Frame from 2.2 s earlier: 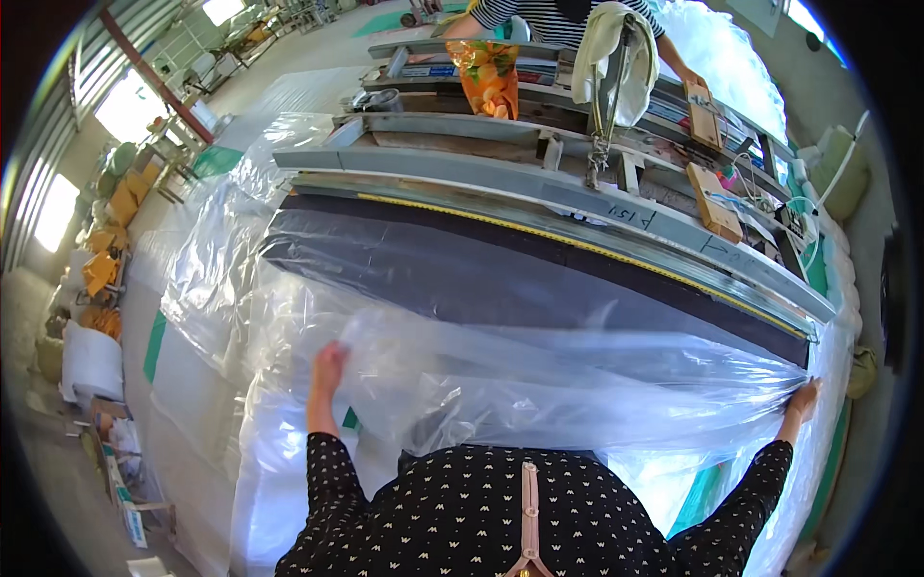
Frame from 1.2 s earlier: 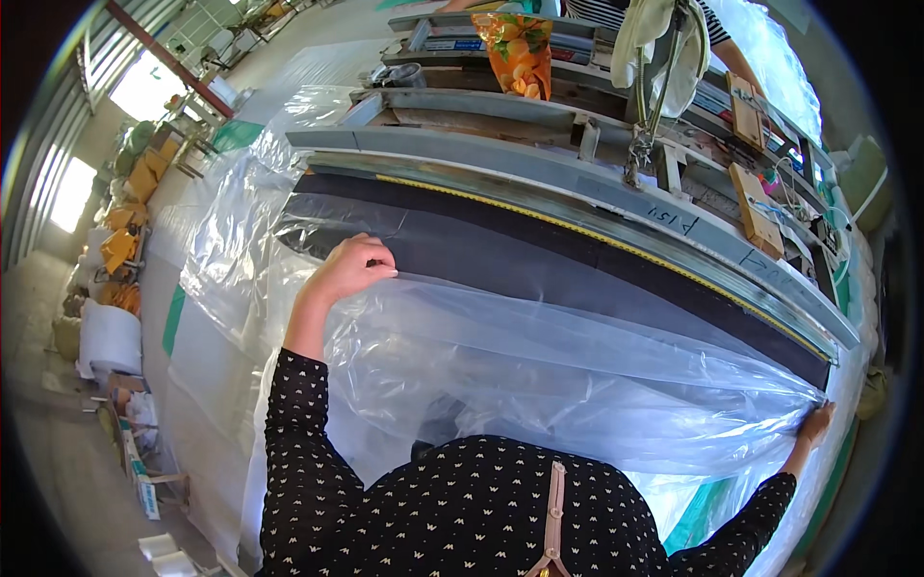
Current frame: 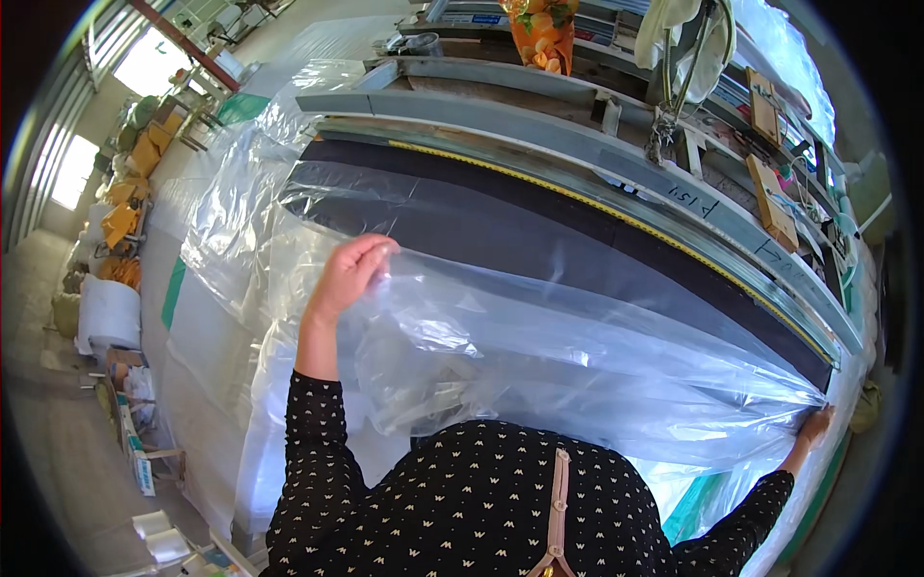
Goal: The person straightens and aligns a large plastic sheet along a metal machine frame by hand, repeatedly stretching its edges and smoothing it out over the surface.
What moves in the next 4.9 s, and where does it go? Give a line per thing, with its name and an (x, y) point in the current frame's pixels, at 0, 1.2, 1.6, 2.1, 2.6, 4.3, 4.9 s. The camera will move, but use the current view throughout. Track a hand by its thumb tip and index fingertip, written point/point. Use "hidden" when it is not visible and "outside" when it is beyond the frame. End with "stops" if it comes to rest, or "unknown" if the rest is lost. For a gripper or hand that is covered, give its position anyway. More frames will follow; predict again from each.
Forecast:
large clear plastic sheet: (563, 361) (579, 350) (663, 335) (676, 337) (642, 321) (637, 367) (480, 318)
left hand: (386, 255)/(394, 257) (457, 197)/(453, 187) (357, 98)/(361, 86) (289, 126)/(288, 126) (345, 142)/(345, 139) (604, 224)/(592, 235) (344, 196)/(323, 184)
right hand: (826, 403)/(825, 405) (840, 463)/(841, 452) (850, 448)/(853, 440) (863, 378)/(854, 379) (828, 341)/(826, 343) (815, 392)/(818, 389) (647, 288)/(653, 292)

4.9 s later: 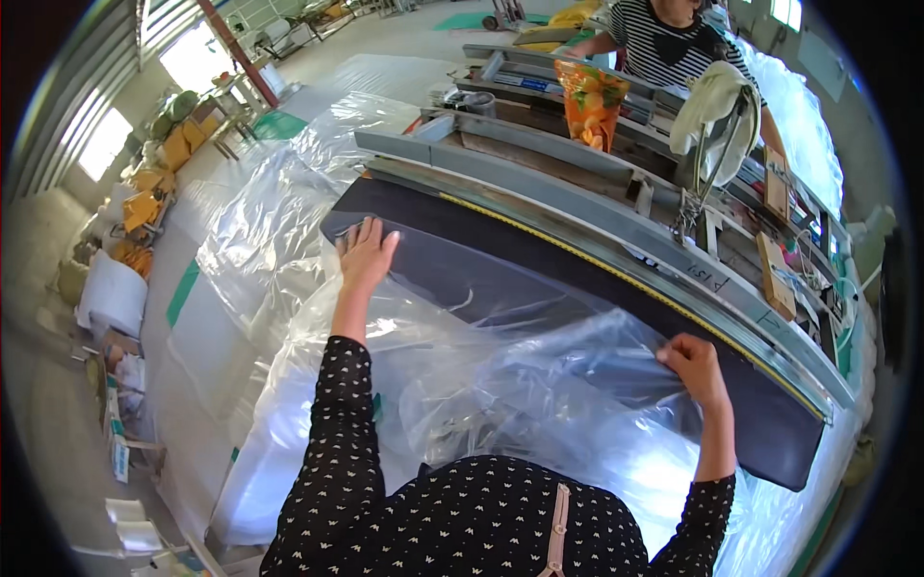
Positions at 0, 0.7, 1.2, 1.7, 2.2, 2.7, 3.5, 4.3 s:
large clear plastic sheet: (513, 368) (628, 399) (657, 421) (674, 437) (645, 417) (565, 409) (549, 398) (506, 362)
left hand: (397, 235)/(377, 219) (482, 228)/(480, 222) (638, 442)/(642, 427) (746, 415)/(741, 407) (610, 463)/(603, 456) (315, 330)/(312, 337) (409, 305)/(402, 328) (354, 233)/(344, 228)
right hand: (664, 354)/(668, 359) (798, 430)/(801, 426) (793, 414)/(794, 413) (792, 410)/(793, 411) (791, 410)/(792, 409) (796, 411)/(799, 407) (809, 462)/(806, 459) (811, 463)/(810, 459)

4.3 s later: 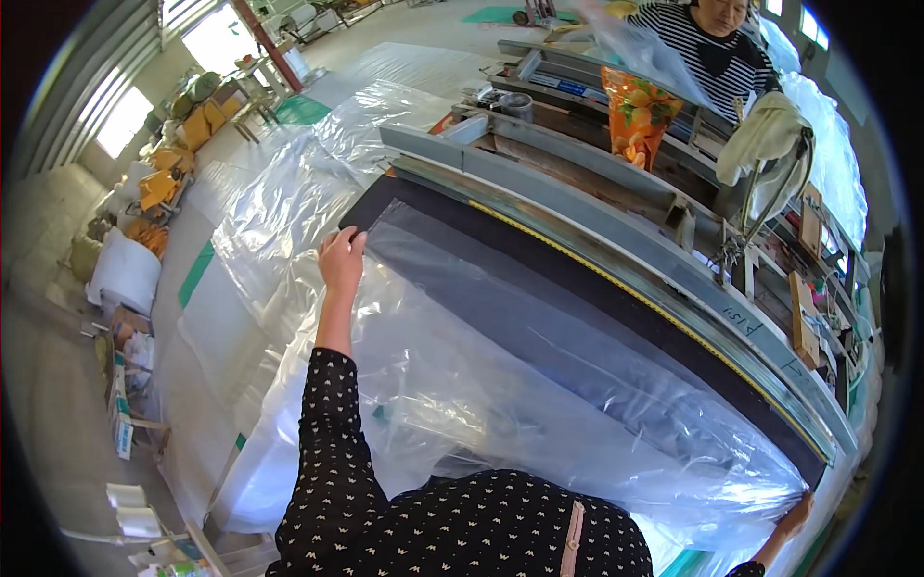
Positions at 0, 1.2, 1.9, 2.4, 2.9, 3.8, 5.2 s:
large clear plastic sheet: (520, 382) (517, 380) (629, 420) (660, 441) (590, 413) (574, 354) (583, 421)
left hand: (365, 236)/(355, 230) (369, 222)/(366, 222) (431, 234)/(442, 211) (338, 180)/(342, 178) (337, 177)/(338, 178) (398, 169)/(396, 171) (399, 370)/(410, 364)
right hand: (809, 495)/(809, 491) (809, 498)/(809, 494) (789, 491)/(792, 487) (796, 493)/(798, 489) (818, 502)/(815, 498) (830, 457)/(830, 454) (649, 532)/(646, 523)

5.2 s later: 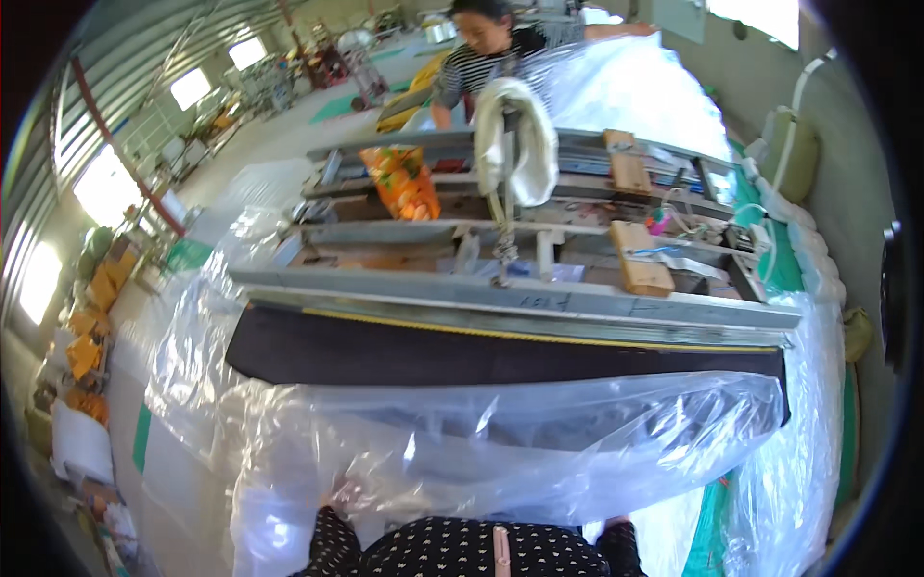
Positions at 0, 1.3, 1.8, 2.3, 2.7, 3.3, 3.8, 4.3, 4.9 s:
large clear plastic sheet: (498, 447) (636, 521) (648, 513) (654, 468) stops
large clear plastic sheet: hidden hidden hidden (227, 436) (227, 436) (267, 399) (246, 417) (225, 430) (204, 395)
left hand: (326, 469)/(334, 461) (420, 487)/(408, 446) (398, 458)/(390, 443) (335, 511)/(320, 506) (287, 440)/(266, 429) (323, 370)/(322, 372) (261, 455)/(262, 456) (252, 454)/(247, 447) (120, 344)/(118, 321)
right hand: (641, 504)/(636, 497) outside (677, 570)/(675, 575) (606, 482)/(609, 472) (591, 454)/(588, 444) (603, 419)/(603, 402) (548, 465)/(548, 447) (295, 454)/(291, 440) (263, 381)/(256, 329)

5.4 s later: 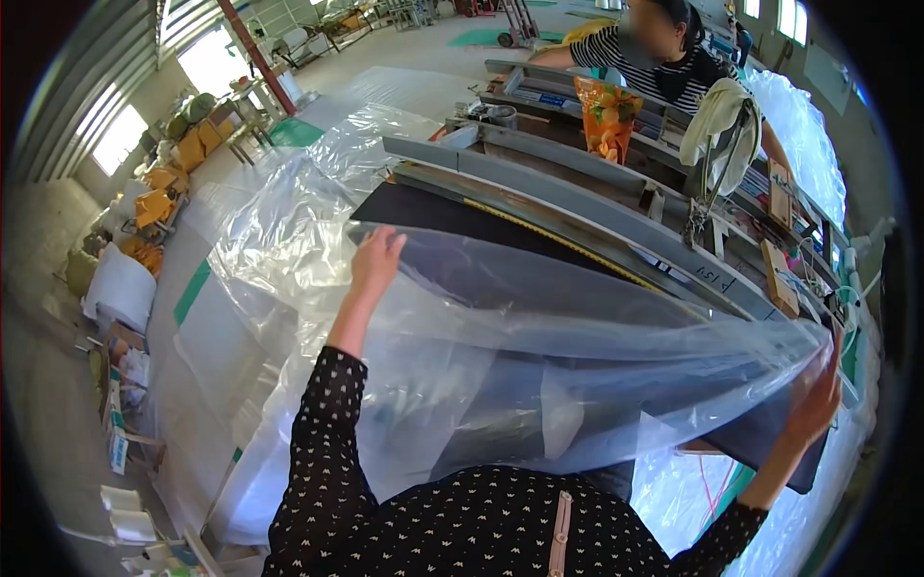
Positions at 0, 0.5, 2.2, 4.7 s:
large clear plastic sheet: (505, 353) (502, 360) (639, 407) (416, 336)
left hand: (402, 239)/(396, 235) (384, 248)/(390, 237) (408, 208)/(378, 201) (300, 399)/(309, 403)
right hand: (822, 360)/(831, 336) (789, 443)/(796, 423) (740, 490)/(739, 479) unknown

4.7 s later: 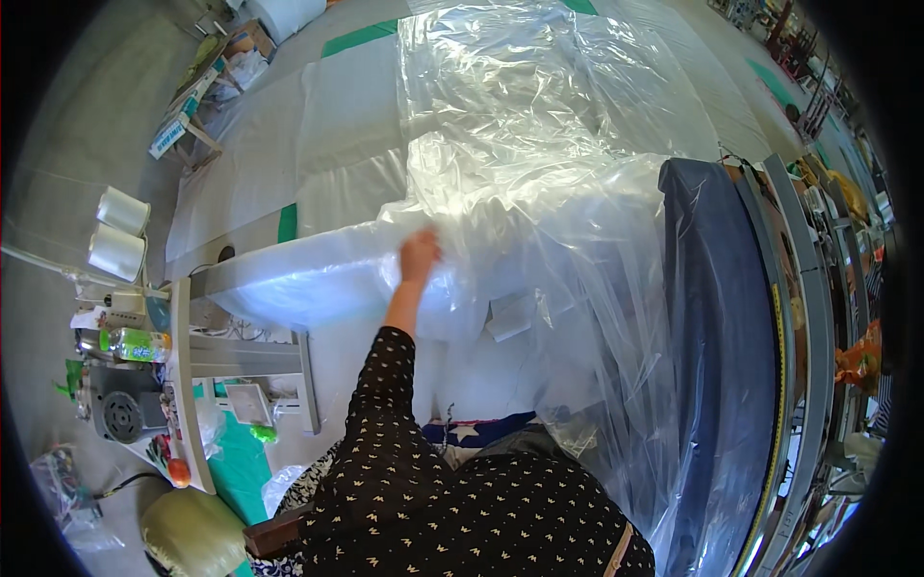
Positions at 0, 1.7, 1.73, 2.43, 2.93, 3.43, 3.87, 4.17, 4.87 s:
large clear plastic sheet: (592, 288) (598, 290) (614, 306) (704, 554) (679, 528) (677, 534) outside outside outside
left hand: (424, 235)/(427, 245) (454, 171)/(455, 177) (522, 172)/(523, 179) (788, 518)/(778, 521) (825, 358)/(824, 362) (755, 462)/(757, 438) (749, 495)/(739, 496) (735, 489)/(733, 475) (731, 471)/(726, 462)

